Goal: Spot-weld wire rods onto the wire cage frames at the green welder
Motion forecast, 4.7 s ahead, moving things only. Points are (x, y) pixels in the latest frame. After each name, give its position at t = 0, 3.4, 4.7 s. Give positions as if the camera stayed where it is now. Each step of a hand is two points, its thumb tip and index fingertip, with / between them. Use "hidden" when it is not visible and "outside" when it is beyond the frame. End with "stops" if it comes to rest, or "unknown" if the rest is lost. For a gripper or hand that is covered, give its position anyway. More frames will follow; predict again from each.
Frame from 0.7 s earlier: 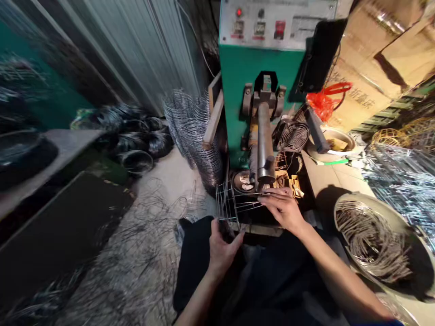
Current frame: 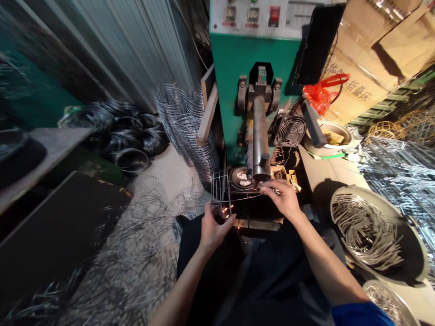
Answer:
wire cage frame: hidden (231, 216) (243, 205)
bent wire rod: hidden (373, 219) (270, 203)
left hand: (233, 215)/(220, 207) (237, 237)/(225, 219) (249, 221)/(234, 199)
right hand: (264, 188)/(262, 188) (371, 220)/(365, 220) (285, 197)/(296, 207)

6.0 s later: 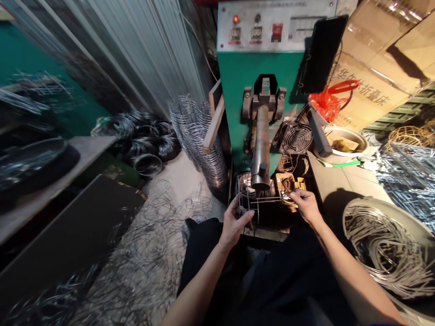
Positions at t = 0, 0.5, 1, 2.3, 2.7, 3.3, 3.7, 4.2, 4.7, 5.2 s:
wire cage frame: (247, 201) (247, 200) (247, 200) (245, 208) (245, 205) (246, 214) (244, 215) (244, 216) (246, 211) (247, 209)
bent wire rod: (273, 199) (273, 198) (273, 201) (275, 213) (276, 213) (279, 218) (275, 224) hidden hidden hidden
bent wire rod: hidden hidden hidden hidden hidden outside (320, 204) (268, 210) (269, 208) (268, 199)
left hand: (252, 212)/(240, 192) (252, 210)/(241, 191) (255, 208)/(246, 193) (252, 221)/(243, 209) (252, 225)/(241, 210) (253, 230)/(243, 213) (248, 237)/(238, 218) (247, 235)/(237, 217) (250, 227)/(240, 212) (251, 221)/(240, 207)
right hand: (289, 193)/(300, 203) (289, 192)/(301, 202) (306, 196)/(306, 196) (357, 259)/(357, 254) (366, 258)/(368, 255) outside/(434, 234) (326, 200)/(330, 213) (281, 208)/(297, 217) (281, 202)/(298, 212) (280, 198)/(297, 206)

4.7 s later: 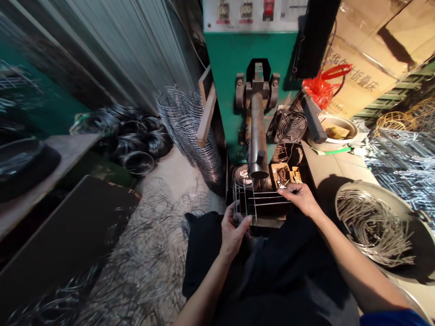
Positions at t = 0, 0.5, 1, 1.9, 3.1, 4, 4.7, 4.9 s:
wire cage frame: (245, 201) (245, 199) (246, 198) (243, 255) (247, 200) (247, 198) (247, 193) (246, 192)
bent wire rod: (267, 197) (266, 188) (267, 187) (271, 237) (267, 189) (271, 194) (266, 190) (266, 189)
left hand: (250, 216)/(239, 202) (250, 210)/(239, 198) (251, 208)/(240, 196) (242, 275)/(236, 247) (252, 215)/(236, 193) (253, 212)/(239, 192) (251, 203)/(237, 187) (252, 202)/(238, 186)
right hand: (279, 190)/(295, 198) (278, 186)/(294, 193) (278, 184)/(293, 192) (285, 236)/(286, 232) (277, 184)/(293, 189) (284, 191)/(287, 197) (274, 186)/(280, 192) (274, 184)/(280, 190)

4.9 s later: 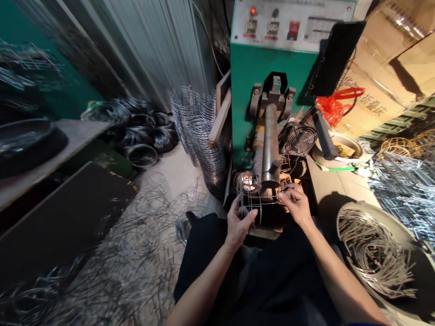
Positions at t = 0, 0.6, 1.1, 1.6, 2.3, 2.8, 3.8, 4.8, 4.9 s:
wire cage frame: (251, 199) (252, 209) (263, 288) (262, 280) (262, 278) (265, 272) (266, 268) (271, 253) (275, 248)
left hand: (256, 210)/(242, 192) (258, 220)/(247, 206) (245, 238)/(247, 228) (255, 219)/(256, 218) (250, 208)/(248, 212) (247, 200)/(245, 203) (248, 201)/(247, 205) (239, 241)/(235, 226) (243, 253)/(244, 244)
right hand: (279, 195)/(285, 201) (293, 204)/(297, 194) (270, 231)/(271, 233) (281, 225)/(276, 221) (276, 211)/(272, 212) (274, 202)/(271, 206) (273, 202)/(268, 200) (301, 228)/(293, 223) (308, 238)/(298, 226)

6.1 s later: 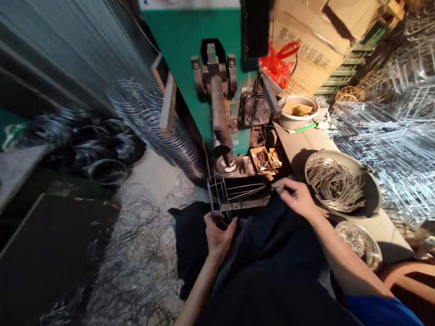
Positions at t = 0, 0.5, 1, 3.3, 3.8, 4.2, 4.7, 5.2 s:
wire cage frame: (221, 198) (212, 194) (206, 186) (230, 230) (225, 222) (216, 200) (210, 197) (213, 192)
short wire piece: (274, 188) (239, 181) (230, 171) hidden hidden hidden hidden hidden
short wire piece: hidden hidden hidden hidden hidden hidden (251, 181) (239, 179)
left hand: (235, 218)/(220, 217) (228, 213)/(213, 214) (222, 203)/(207, 205) (229, 241)/(230, 233) (225, 233)/(224, 224) (213, 206)/(212, 199) (212, 204)/(209, 197) (212, 201)/(211, 196)
right hand: (281, 190)/(275, 189) (244, 187)/(235, 186) (236, 178)/(228, 179) unknown

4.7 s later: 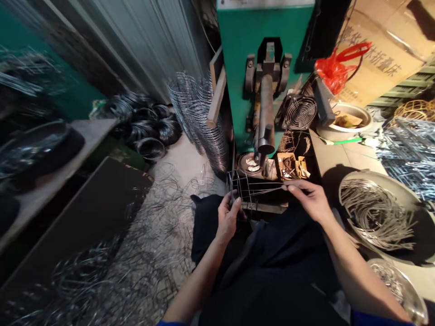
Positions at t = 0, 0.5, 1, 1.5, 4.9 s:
wire cage frame: (239, 192) (242, 188) (237, 181) (234, 177) hidden
short wire piece: (284, 187) (269, 181) (265, 172) (262, 169) hidden
left hand: (240, 199)/(237, 191) (242, 196)/(239, 191) (234, 189)/(233, 184) (231, 184)/(231, 179) (212, 191)/(210, 192)
right hand: (290, 188)/(286, 184) (276, 190)/(266, 185) (268, 179)/(263, 179) (265, 174)/(259, 174) (380, 191)/(372, 192)

